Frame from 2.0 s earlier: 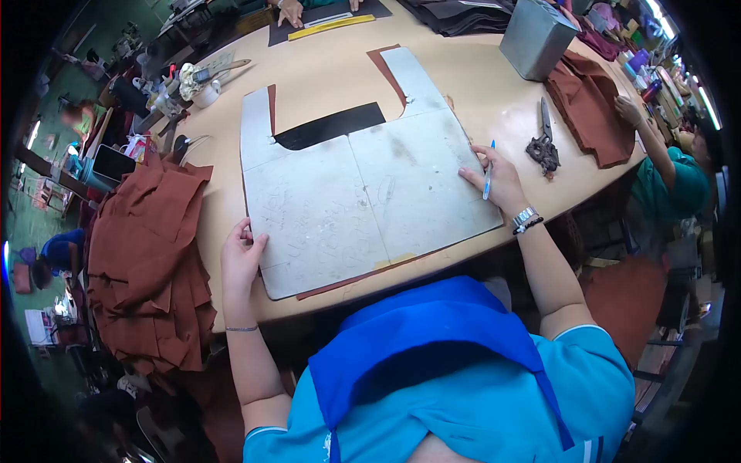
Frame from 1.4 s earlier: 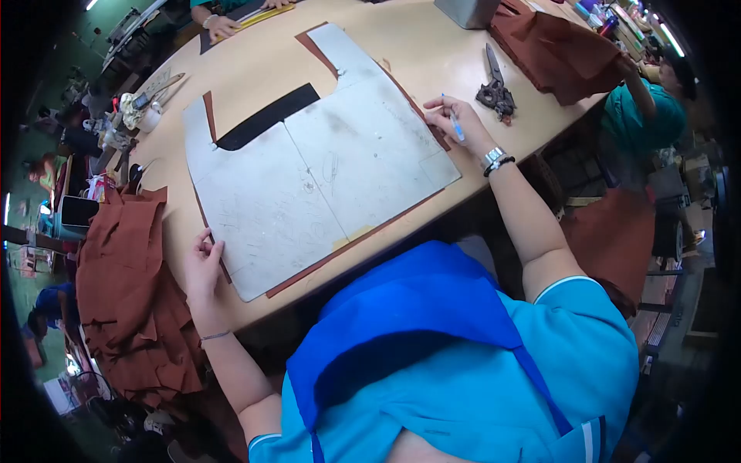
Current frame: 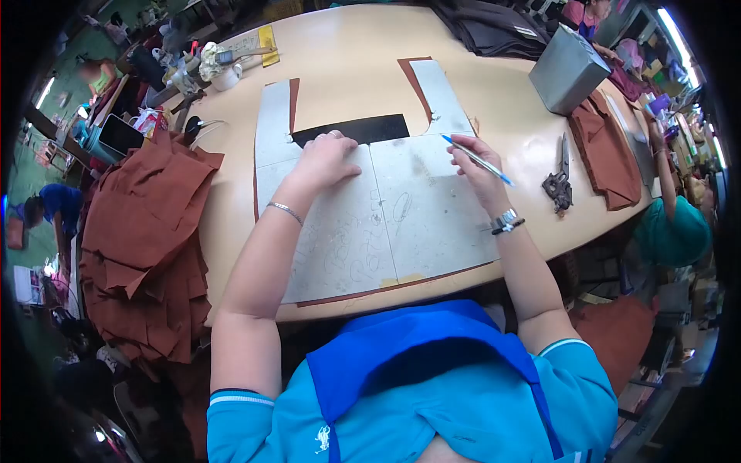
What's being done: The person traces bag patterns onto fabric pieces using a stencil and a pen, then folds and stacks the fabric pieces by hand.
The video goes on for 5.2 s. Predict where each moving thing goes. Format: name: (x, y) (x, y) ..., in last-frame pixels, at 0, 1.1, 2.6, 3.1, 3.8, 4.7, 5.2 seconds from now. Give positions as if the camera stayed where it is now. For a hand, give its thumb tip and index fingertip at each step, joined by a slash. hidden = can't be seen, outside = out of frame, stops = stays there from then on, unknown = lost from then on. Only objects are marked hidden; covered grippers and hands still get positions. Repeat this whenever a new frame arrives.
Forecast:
grey cardboard bag stencil: (381, 208) (381, 208) (381, 208) (381, 208) (404, 224) (487, 152) (519, 124)
blue ballpoint pen: (477, 160) (399, 136) (454, 107) (467, 117) (515, 193) (494, 157) (479, 133)
left hand: (355, 171)/(351, 147) (332, 188)/(328, 171) unknown
right hand: (454, 149)/(452, 139) (377, 143)/(381, 142) (428, 107)/(427, 109) (444, 118)/(445, 121) (498, 181)/(507, 173) unknown

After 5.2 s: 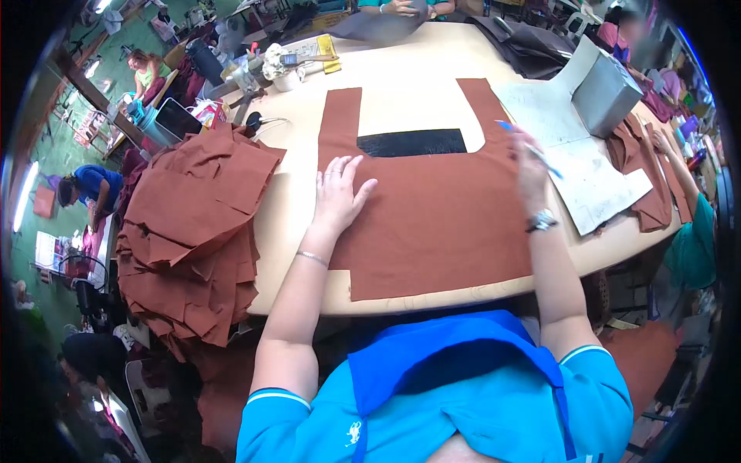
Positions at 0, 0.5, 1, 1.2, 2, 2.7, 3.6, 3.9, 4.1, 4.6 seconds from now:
blue ballpoint pen: (530, 149) (384, 129) (386, 128) (384, 128) (559, 183) (549, 185) (536, 185) (535, 182) (520, 188) outside
rust-brown bag fabric piece: (428, 218) (428, 218) (428, 218) (428, 218) (437, 216) (340, 239) (146, 388) (128, 407) (193, 405) (246, 399)
left hand: (375, 185)/(362, 161) (384, 186)/(357, 154) (384, 186)/(356, 154) (383, 187)/(356, 155) (339, 193)/(320, 196) (194, 246)/(195, 233) (81, 363)/(86, 358) (98, 429)/(98, 416) (168, 447)/(176, 440) (249, 372)/(228, 369)
right hand: (522, 140)/(517, 128) (362, 140)/(367, 139) (364, 139)/(367, 139) (366, 137)/(369, 138) (554, 161)/(542, 158) (538, 164)/(528, 162) (518, 174)/(517, 172) (520, 171)/(518, 167) (490, 166)/(482, 157) outside

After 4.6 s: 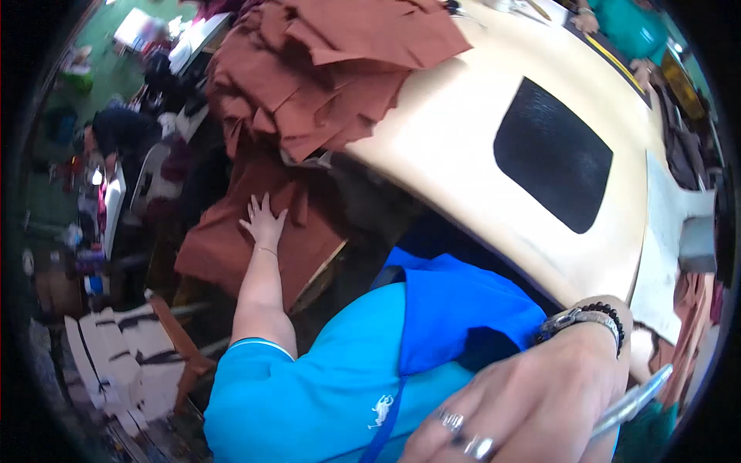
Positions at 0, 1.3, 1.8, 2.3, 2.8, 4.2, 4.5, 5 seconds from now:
blue ballpoint pen: (625, 405) (619, 239) (618, 239) (573, 231) (689, 302) (631, 270) (610, 299) (609, 310)
rust-brown bag fabric piece: (261, 231) (281, 210) stops
rust-brown bag fabric piece: hidden (465, 43) (505, 131) (514, 147) (596, 251) (577, 161) (559, 192) (558, 198)
left hand: (282, 209)/(262, 194) (517, 43)/(512, 48) (527, 207)/(534, 192) (552, 225)/(553, 211) (561, 210)/(580, 207) (501, 152)/(522, 146) (475, 191)/(495, 189) (490, 175)/(488, 151)
right hand: (624, 417)/(552, 419) (617, 213)/(616, 209) (607, 217)/(617, 213) (568, 222)/(571, 216) (680, 280)/(680, 278) (627, 267)/(631, 253) (605, 296)/(611, 283) (595, 295)/(608, 293)

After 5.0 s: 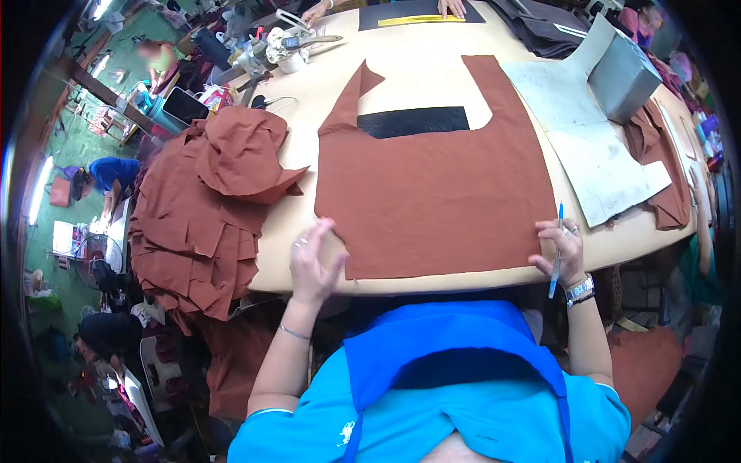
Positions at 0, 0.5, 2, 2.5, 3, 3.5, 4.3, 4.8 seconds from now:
grey cardboard bag stencil: (573, 130) (573, 130) (573, 130) (573, 130) (573, 130) (582, 138) (606, 54) (459, 154)
blue ballpoint pen: (557, 251) (549, 244) (532, 200) (531, 200) (547, 196) (627, 228) (628, 187) (623, 136)
left hand: (345, 246)/(331, 227) (327, 203)/(305, 191) (260, 100)/(259, 100) (260, 90)/(258, 81) (386, 195)/(380, 150) (404, 274)/(402, 234) (383, 252)/(387, 221) (321, 179)/(344, 164)
right hand: (531, 251)/(544, 238) (529, 245)/(538, 233) (512, 200)/(518, 189) (512, 197)/(518, 188) (531, 187)/(539, 178) (629, 200)/(634, 204) unknown

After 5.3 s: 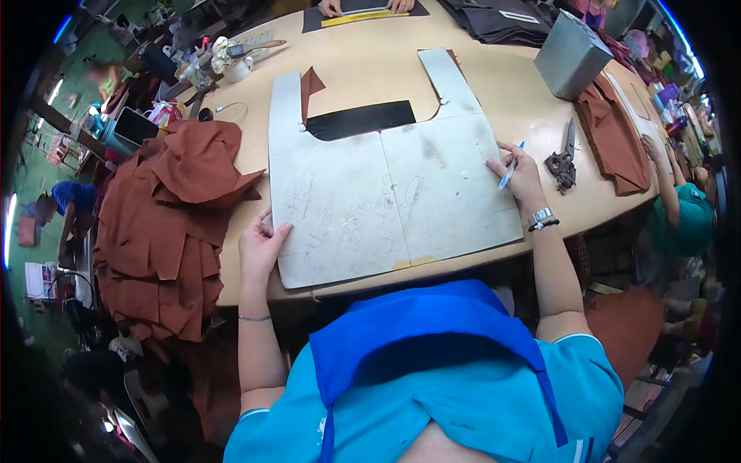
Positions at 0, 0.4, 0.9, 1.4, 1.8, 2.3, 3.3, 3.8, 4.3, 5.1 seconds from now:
blue ballpoint pen: (512, 167) (509, 165) (511, 165) (518, 171) (521, 171) (525, 164) (409, 125) (412, 124) (345, 106) (332, 113)
left hand: (288, 224)/(274, 209) (290, 224)/(271, 206) (286, 223)/(271, 206) (280, 220)/(271, 203) (277, 218)/(270, 204) (290, 202)/(281, 186) (361, 157)/(353, 140) (352, 165)/(344, 146) (347, 171)/(312, 140) (346, 170)/(312, 140)
right hand: (488, 163)/(495, 145) (486, 163)/(495, 147) (493, 162)/(500, 149) (497, 168)/(501, 154) (498, 167)/(502, 153) (509, 145)/(505, 140) (388, 128)/(391, 128) (389, 127)/(390, 127) (324, 117)/(324, 117) (312, 125)/(312, 124)

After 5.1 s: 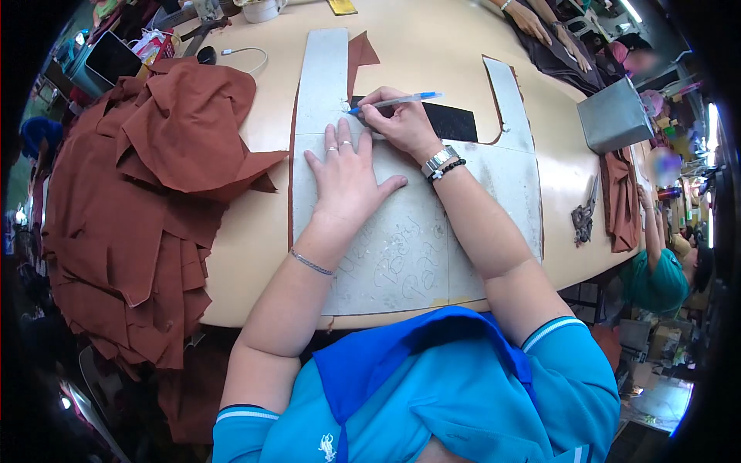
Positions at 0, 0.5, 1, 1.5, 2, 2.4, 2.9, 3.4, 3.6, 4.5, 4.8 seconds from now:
blue ballpoint pen: (395, 102) (528, 126) (538, 140) (528, 124) (398, 101) (409, 95) (396, 103) (395, 103) (398, 102) (410, 88) (421, 83)
left hand: (399, 180)/(361, 129) (397, 179)/(361, 129) (393, 174)/(364, 129) (345, 137)/(320, 106) (337, 127)/(308, 94) (313, 114)/(307, 108) (275, 121)/(305, 137) (277, 121)/(306, 137) (277, 121)/(307, 137) (221, 109)/(263, 80) unknown
right hand: (365, 109)/(363, 106) (499, 115)/(496, 115) (516, 132)/(515, 133) (501, 110)/(500, 106) (372, 107)/(375, 107) (379, 97)/(380, 100) (368, 111)/(371, 108) (366, 107)/(369, 108) (369, 108)/(373, 107) (382, 86)/(380, 89) (395, 74)/(392, 77)

